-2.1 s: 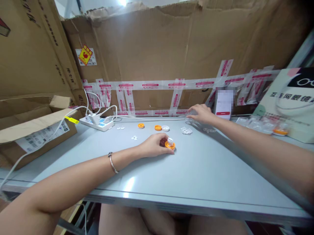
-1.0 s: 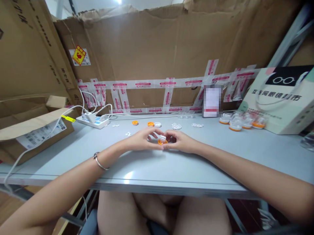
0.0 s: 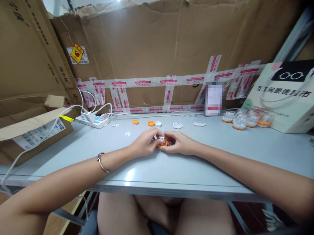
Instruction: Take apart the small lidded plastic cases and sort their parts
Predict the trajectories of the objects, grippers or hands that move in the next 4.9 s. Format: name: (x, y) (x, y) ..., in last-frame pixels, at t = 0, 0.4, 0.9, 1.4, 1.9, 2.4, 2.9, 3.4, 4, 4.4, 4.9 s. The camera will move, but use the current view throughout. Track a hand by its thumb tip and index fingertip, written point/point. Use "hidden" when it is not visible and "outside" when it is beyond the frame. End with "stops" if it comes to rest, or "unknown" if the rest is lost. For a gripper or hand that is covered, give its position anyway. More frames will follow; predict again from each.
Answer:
white lens basket holder: (161, 139) (162, 139) (162, 140) (158, 135) (159, 133) (165, 127) (166, 127) (167, 131) stops
left hand: (161, 140)/(163, 140) (161, 140)/(163, 141) (161, 140)/(163, 141) (158, 134)/(161, 134) (163, 137)/(157, 134) (168, 130)/(168, 128) (163, 128)/(168, 128) (164, 131)/(166, 131) (163, 132)/(166, 132) (163, 134)/(164, 134) (164, 133)/(166, 132)
right hand: (161, 149)/(168, 145) (162, 149)/(168, 146) (162, 149)/(167, 145) (162, 150)/(162, 145) (164, 152)/(160, 141) (167, 129)/(164, 134) (170, 127)/(163, 127) (169, 129)/(163, 128) (168, 131)/(162, 130) (169, 133)/(161, 133) (166, 131)/(163, 130)

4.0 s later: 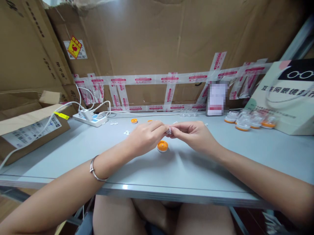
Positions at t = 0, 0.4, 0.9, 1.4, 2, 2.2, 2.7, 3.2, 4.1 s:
white lens basket holder: (169, 131) (169, 132) (168, 131) (166, 126) (154, 118) (155, 119) (164, 123) (166, 121) (168, 131)
small white basket flap: hidden hidden hidden (170, 125) (183, 120) (181, 123) hidden hidden hidden
left hand: (164, 132)/(166, 132) (164, 134)/(165, 134) (165, 133)/(167, 131) (167, 130)/(170, 126) (157, 121)/(157, 117) (157, 122)/(160, 116) (165, 125)/(164, 123) (169, 129)/(168, 122) (163, 133)/(166, 132)
right hand: (170, 131)/(163, 130) (170, 132)/(162, 132) (167, 130)/(163, 129) (169, 125)/(170, 129) (182, 121)/(184, 122) (182, 122)/(182, 125) (169, 126)/(163, 124) (169, 126)/(166, 123) (168, 130)/(161, 129)

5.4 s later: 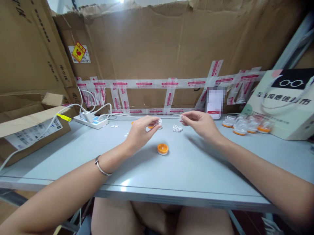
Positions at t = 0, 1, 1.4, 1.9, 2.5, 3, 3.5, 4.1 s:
white lens basket holder: (158, 122) (163, 124) (192, 113) (203, 126) hidden hidden hidden hidden
orange round case lid: (163, 148) (163, 148) (163, 148) (163, 148) (163, 148) (167, 135) (159, 131) (159, 130)
left hand: (160, 126)/(161, 122) (165, 129)/(164, 124) (166, 133)/(165, 121) (163, 133)/(163, 129) (165, 157)/(161, 147) (165, 156)/(163, 149) (162, 154)/(163, 149) (161, 153)/(162, 147)
right hand: (180, 118)/(180, 118) (168, 125)/(165, 128) (191, 112)/(193, 112) (202, 125)/(203, 126) (167, 154)/(165, 143) (166, 139)/(166, 136) (158, 134)/(160, 131) (166, 159)/(161, 146)

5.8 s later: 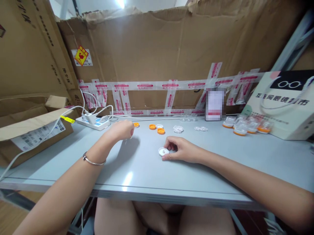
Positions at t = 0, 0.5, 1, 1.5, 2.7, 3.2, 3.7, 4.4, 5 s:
white round gear plate: (163, 152) (164, 152) (165, 151) (164, 150) (163, 149) (163, 148) (164, 148) (167, 148) (169, 148)
left hand: (128, 136)/(130, 137) (127, 135)/(128, 136) (165, 150)/(167, 149) (166, 151)/(166, 150) (130, 132)/(130, 135) (132, 130)/(130, 132) (163, 148)/(160, 146) stops

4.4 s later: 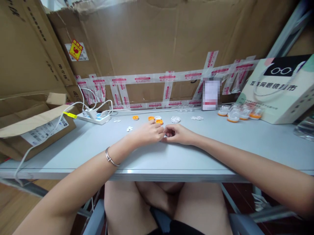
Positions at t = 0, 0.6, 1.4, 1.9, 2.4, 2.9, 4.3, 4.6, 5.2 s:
white round gear plate: (164, 136) (166, 135) (160, 136) (161, 135) (161, 128) (126, 117) (130, 118) stops
small white gear: hidden hidden hidden hidden (160, 136) (160, 136) (108, 119) (111, 120) (116, 120)
left hand: (162, 135)/(157, 136) (160, 134)/(159, 135) (112, 126)/(112, 127) (114, 125)/(113, 125) (160, 131)/(165, 130) (123, 117)/(123, 118) (105, 121)/(106, 121) (109, 121)/(112, 120) (116, 122)/(116, 120)
right hand: (162, 141)/(166, 137) (161, 140)/(167, 137) (162, 140)/(161, 136) (162, 140)/(161, 135) (162, 131)/(161, 127) (167, 121)/(166, 118) (181, 108)/(180, 108) (188, 101)/(187, 101) (230, 91)/(229, 92)

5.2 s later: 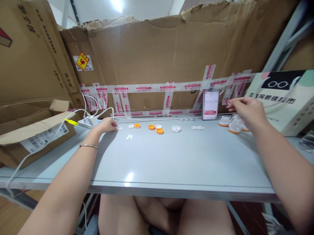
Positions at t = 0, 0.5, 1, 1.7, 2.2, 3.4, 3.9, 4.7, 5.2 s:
orange and white case base: (235, 129) (234, 129) (211, 138) (161, 142) (161, 143) (161, 145) (161, 144) (163, 145) (165, 148)
clear plastic case cup: (235, 122) (235, 122) (212, 132) (163, 137) (163, 137) (177, 118) hidden hidden hidden
white lens basket holder: hidden hidden hidden (162, 138) (162, 139) (162, 140) (161, 140) (165, 134) (165, 124)
left hand: (116, 130)/(117, 128) (118, 124)/(118, 124) (121, 114)/(121, 115) (170, 151)/(162, 144) (168, 151)/(161, 144) (166, 152)/(163, 146) (166, 153)/(162, 143) (169, 153)/(163, 144) (168, 145)/(164, 134)
right hand: (230, 103)/(228, 104) (228, 119)/(237, 117) (203, 125)/(207, 124) (159, 145)/(164, 141) (162, 141)/(163, 139) (173, 117)/(175, 113) (161, 146)/(161, 145) (163, 136)/(166, 141) (163, 129)/(161, 127)

